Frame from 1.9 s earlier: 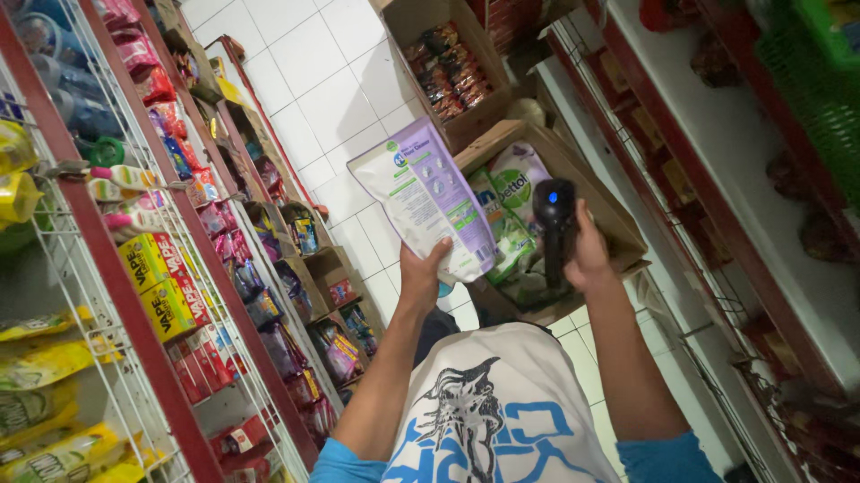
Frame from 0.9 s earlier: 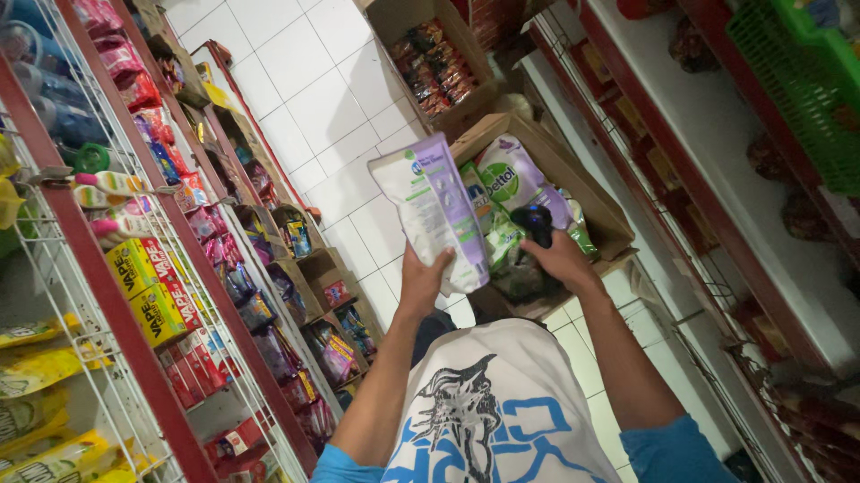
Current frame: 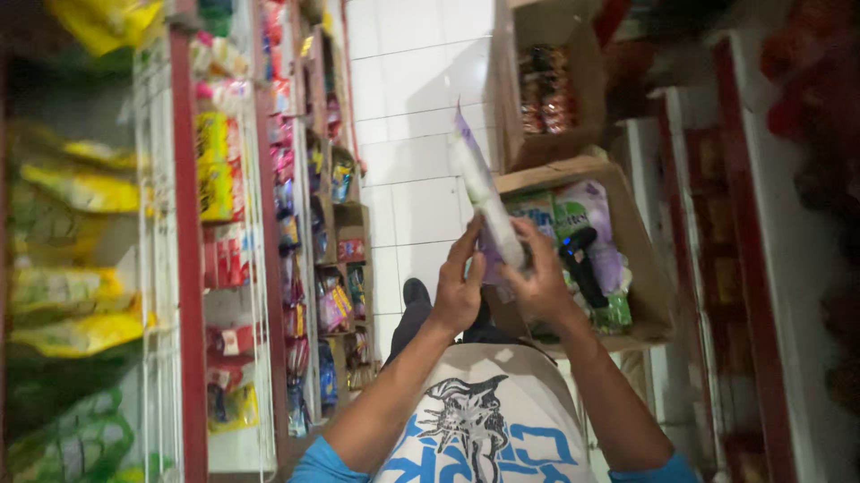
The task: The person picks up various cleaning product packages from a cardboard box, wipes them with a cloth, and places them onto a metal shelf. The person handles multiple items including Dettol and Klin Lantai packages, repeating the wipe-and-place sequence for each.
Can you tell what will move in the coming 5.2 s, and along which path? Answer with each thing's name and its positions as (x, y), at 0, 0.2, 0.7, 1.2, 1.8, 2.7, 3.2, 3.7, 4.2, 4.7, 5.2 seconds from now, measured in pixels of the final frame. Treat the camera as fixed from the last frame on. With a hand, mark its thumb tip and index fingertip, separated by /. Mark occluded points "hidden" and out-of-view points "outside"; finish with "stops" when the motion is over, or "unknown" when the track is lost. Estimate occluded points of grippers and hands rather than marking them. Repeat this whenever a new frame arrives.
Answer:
purple Dettol floor cleaner pouch: (486, 195) (471, 202) (314, 282) outside outside outside outside outside outside outside hidden
left hand: (483, 256)/(475, 221) (439, 271)/(408, 235) (336, 352)/(313, 322) outside outside outside outside outside outside outside (370, 372)/(368, 373)
right hand: (501, 267)/(517, 219) (518, 263)/(495, 235) (393, 297)/(390, 270) outside/(167, 434) outside outside outside outside outside outside (422, 313)/(419, 320)

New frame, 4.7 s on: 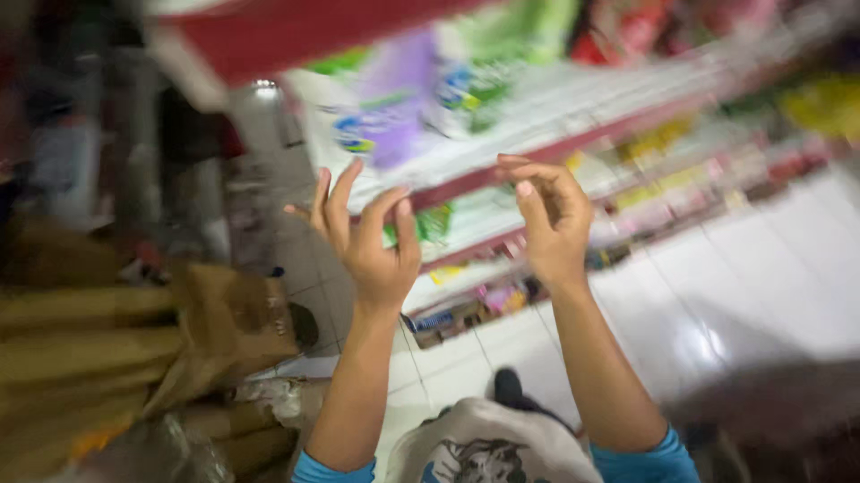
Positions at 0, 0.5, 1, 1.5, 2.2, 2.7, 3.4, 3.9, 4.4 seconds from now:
green So Klin Lantai pouch: hidden hidden outside outside outside (668, 462) outside (585, 402) (574, 387)
grey-green checked cloth: hidden hidden outside outside outside outside outside (603, 432) (597, 456)
left hand: (403, 202)/(402, 194) (681, 436)/(669, 430) outside outside outside (660, 479)/(667, 457) outside/(652, 474) (579, 420)/(586, 398) (556, 413)/(573, 401)
right hand: (522, 185)/(518, 176) (722, 453)/(707, 449) outside outside outside outside outside (623, 471)/(612, 432) outside/(608, 452)

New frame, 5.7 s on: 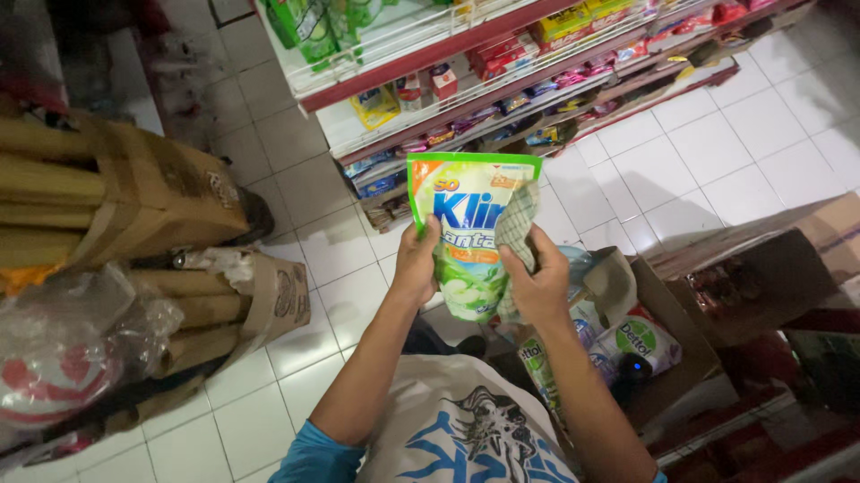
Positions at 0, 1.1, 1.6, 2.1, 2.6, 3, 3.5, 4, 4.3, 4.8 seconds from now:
green So Klin Lantai pouch: (472, 231) (406, 179) (459, 102) (462, 38) outside outside outside outside outside outside
grey-green checked cloth: (517, 235) (455, 208) (461, 235) (474, 171) (510, 78) outside (512, 15) outside (508, 3) (490, 30)
left hand: (434, 216)/(450, 208) (406, 130)/(419, 133) (406, 35)/(417, 54) outside outside outside outside outside outside outside
right hand: (506, 250)/(516, 223) (449, 221)/(442, 181) (449, 173)/(462, 152) (462, 93)/(462, 87) outside outside outside outside outside outside

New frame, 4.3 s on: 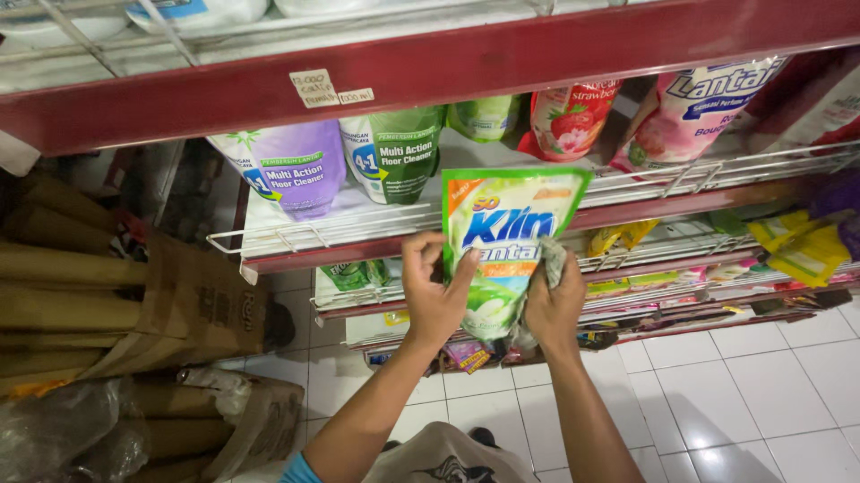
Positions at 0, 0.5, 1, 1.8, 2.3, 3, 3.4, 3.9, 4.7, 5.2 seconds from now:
green So Klin Lantai pouch: (505, 248) (518, 197) (530, 190) (534, 154) (523, 138) (504, 142) (504, 142) (504, 142) hidden hidden
grey-green checked cloth: (548, 266) (525, 296) (575, 276) (575, 214) (545, 186) (521, 225) (577, 257) (637, 476) outside outside
left hand: (474, 253)/(451, 242) (484, 209)/(476, 204) (493, 208)/(482, 161) (508, 207)/(511, 164) (496, 185)/(496, 147) (484, 232)/(457, 195) (482, 226)/(467, 189) (581, 452)/(586, 447) outside outside
right hand: (540, 264)/(540, 250) (486, 304)/(534, 239) (527, 269)/(567, 203) (522, 205)/(589, 175) (509, 193)/(556, 158) (508, 225)/(527, 190) (561, 233)/(587, 208) (672, 460)/(649, 443) outside outside

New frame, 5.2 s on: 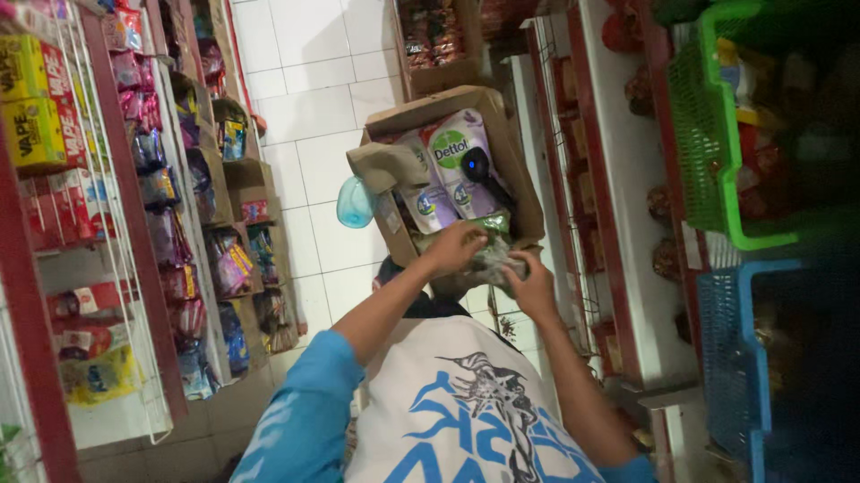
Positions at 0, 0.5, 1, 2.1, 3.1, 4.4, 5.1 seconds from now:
grey-green checked cloth: (494, 260) (520, 236) (525, 227) (485, 178) (461, 164) (354, 126) (436, 207)
green Dettol floor cleaner pouch: (477, 228) (502, 219) (513, 208) (483, 169) (431, 150) (399, 164) (372, 198)
left hand: (480, 242)/(479, 242) (483, 238)/(481, 215) (497, 212)/(491, 206) (455, 185)/(461, 184) (395, 136)/(417, 123) (413, 160)/(440, 154) (392, 169)/(416, 171)
right hand: (502, 270)/(512, 256) (510, 266)/(520, 262) (520, 262)/(525, 263) (432, 243)/(449, 229) (432, 224)/(453, 183) (359, 216)/(383, 175) (461, 248)/(474, 234)

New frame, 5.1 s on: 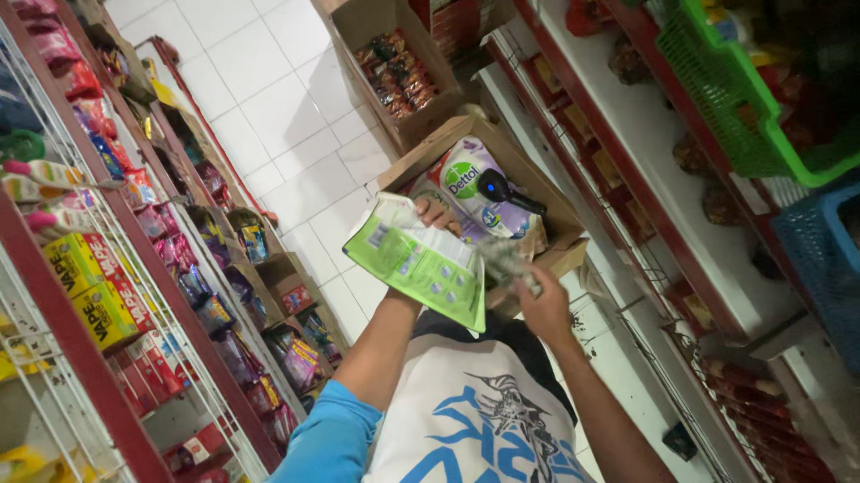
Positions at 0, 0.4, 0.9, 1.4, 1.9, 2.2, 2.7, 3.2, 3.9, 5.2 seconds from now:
black handheld barcode scanner: (501, 190) (501, 190) (501, 190) (501, 190) (477, 207) (479, 215) (487, 252) (507, 233) (454, 238) hidden
grey-green checked cloth: (508, 264) (468, 236) (468, 236) (468, 236) (468, 236) (468, 236) hidden hidden hidden hidden
green Dettol floor cleaner pouch: (419, 262) (447, 266) (474, 269) (462, 257) (446, 268) (446, 264) (449, 251) (442, 259) (451, 305) outside
left hand: (427, 227)/(449, 222) (452, 221)/(477, 216) (481, 242)/(497, 253) (421, 230)/(439, 225) (437, 249)/(429, 241) (425, 242)/(432, 244) (431, 235)/(438, 234) (417, 249)/(427, 246) (482, 353)/(491, 316) outside
right hand: (517, 283)/(523, 265) (497, 259)/(496, 238) (501, 257)/(496, 250) (494, 271)/(495, 256) (490, 229)/(496, 201) (487, 233)/(495, 213) (490, 279)/(494, 267) (497, 250)/(502, 257) (480, 265)/(457, 263) outside

